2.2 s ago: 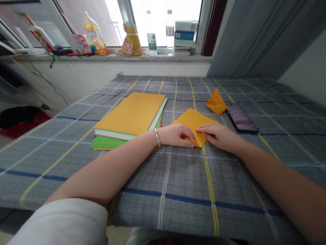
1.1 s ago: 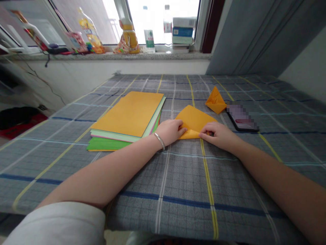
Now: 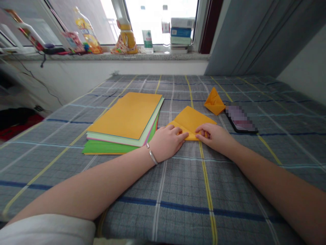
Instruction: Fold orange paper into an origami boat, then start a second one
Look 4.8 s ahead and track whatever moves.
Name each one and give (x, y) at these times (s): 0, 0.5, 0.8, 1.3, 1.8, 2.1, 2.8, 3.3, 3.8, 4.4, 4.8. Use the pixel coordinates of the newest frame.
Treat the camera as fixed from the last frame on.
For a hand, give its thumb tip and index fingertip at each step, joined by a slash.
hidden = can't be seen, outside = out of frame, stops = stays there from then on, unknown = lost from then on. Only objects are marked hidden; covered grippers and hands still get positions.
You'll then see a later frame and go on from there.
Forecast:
left hand: (185, 141)/(188, 136) (186, 141)/(186, 135) (187, 142)/(185, 135) (185, 140)/(190, 125) (175, 133)/(180, 140) (167, 130)/(177, 137) (186, 141)/(187, 142) (184, 137)/(182, 138) (185, 142)/(185, 142) (188, 146)/(192, 139) (188, 146)/(192, 139)
right hand: (197, 136)/(197, 135) (197, 141)/(196, 139) (200, 141)/(197, 140) (206, 140)/(199, 134) (219, 134)/(202, 125) (218, 133)/(207, 131) (209, 152)/(194, 140) (203, 135)/(210, 141) (201, 132)/(208, 137) (203, 130)/(206, 131) (205, 128)/(205, 129)

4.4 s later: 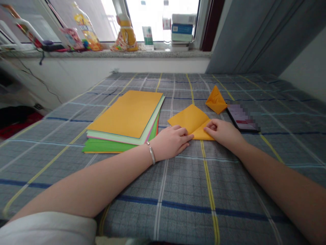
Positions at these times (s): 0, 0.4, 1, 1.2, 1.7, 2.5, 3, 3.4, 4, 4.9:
left hand: (190, 145)/(193, 138) (189, 145)/(193, 138) (189, 145)/(194, 138) (189, 145)/(194, 138) (184, 139)/(186, 140) (185, 142)/(189, 143) (182, 137)/(183, 142) (187, 145)/(192, 138) stops
right hand: (205, 129)/(208, 130) (206, 127)/(206, 127) (205, 128)/(202, 129) (198, 139)/(194, 138) (197, 139)/(194, 137) (200, 138)/(199, 136) (200, 138)/(198, 135) (201, 139)/(197, 136) (203, 138)/(200, 134) (200, 141)/(195, 141)

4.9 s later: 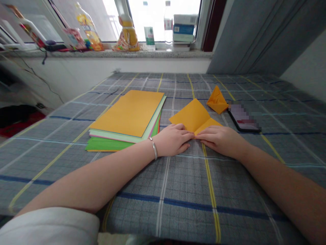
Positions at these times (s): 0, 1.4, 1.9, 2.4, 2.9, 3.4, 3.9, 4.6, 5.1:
left hand: (190, 145)/(194, 139) (188, 145)/(191, 141) (186, 144)/(191, 140) (184, 141)/(185, 144) (186, 139)/(188, 135) (194, 139)/(190, 137) (191, 133)/(188, 134) (186, 131)/(184, 133) (184, 131)/(185, 131)
right hand: (202, 140)/(196, 140) (218, 143)/(217, 149) unknown

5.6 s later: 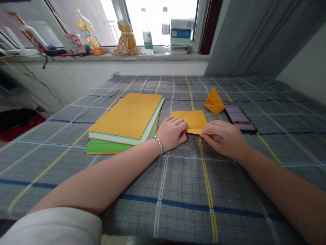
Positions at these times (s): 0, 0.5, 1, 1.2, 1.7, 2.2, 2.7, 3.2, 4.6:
orange paper sheet being folded: (193, 122) (193, 122) (197, 120) (196, 121) (194, 124) (200, 128) (194, 119) (196, 117) (196, 132)
left hand: (184, 133)/(184, 133) (180, 130)/(179, 131) (174, 128)/(174, 128) (180, 131)/(181, 126) (187, 136)/(187, 135) (179, 128)/(182, 129) (177, 118)/(175, 117) (175, 118)/(166, 112) (190, 144)/(193, 130)
right hand: (203, 135)/(203, 137) (213, 130)/(212, 133) (224, 122)/(223, 123) (213, 131)/(213, 133) (200, 146)/(198, 140) (216, 129)/(209, 115) (214, 120)/(212, 113) (211, 122)/(209, 117) (217, 135)/(206, 124)

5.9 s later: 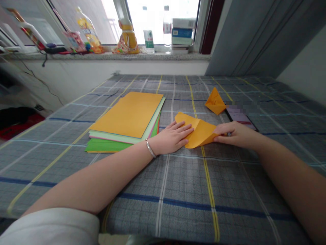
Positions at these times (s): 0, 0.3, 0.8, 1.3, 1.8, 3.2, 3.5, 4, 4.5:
left hand: (188, 141)/(194, 130) (188, 142)/(195, 131) (192, 144)/(195, 131) (192, 145)/(196, 130) (191, 145)/(197, 134) (190, 144)/(197, 133) (192, 144)/(197, 133) stops
right hand: (213, 140)/(210, 143) (209, 138)/(214, 143) (206, 133)/(209, 136) (204, 134)/(210, 137) (204, 134)/(210, 136) (204, 134)/(209, 134) (204, 134)/(208, 134) (197, 147)/(193, 149) (198, 149)/(192, 151)

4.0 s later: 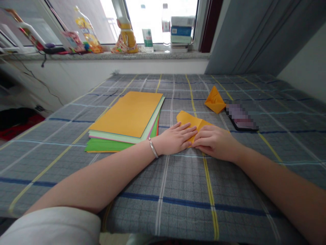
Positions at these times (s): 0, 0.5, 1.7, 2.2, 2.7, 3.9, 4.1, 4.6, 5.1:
orange paper sheet being folded: (197, 127) (198, 127) (201, 131) (201, 132) (201, 132) (198, 124) (196, 122) stops
right hand: (196, 145)/(193, 148) (197, 148)/(192, 150) (217, 143)/(214, 148) (224, 144)/(223, 151) (230, 143)/(231, 149) (198, 140)/(200, 142) (197, 136)/(198, 138) (208, 131)/(208, 133) (219, 125)/(217, 125)

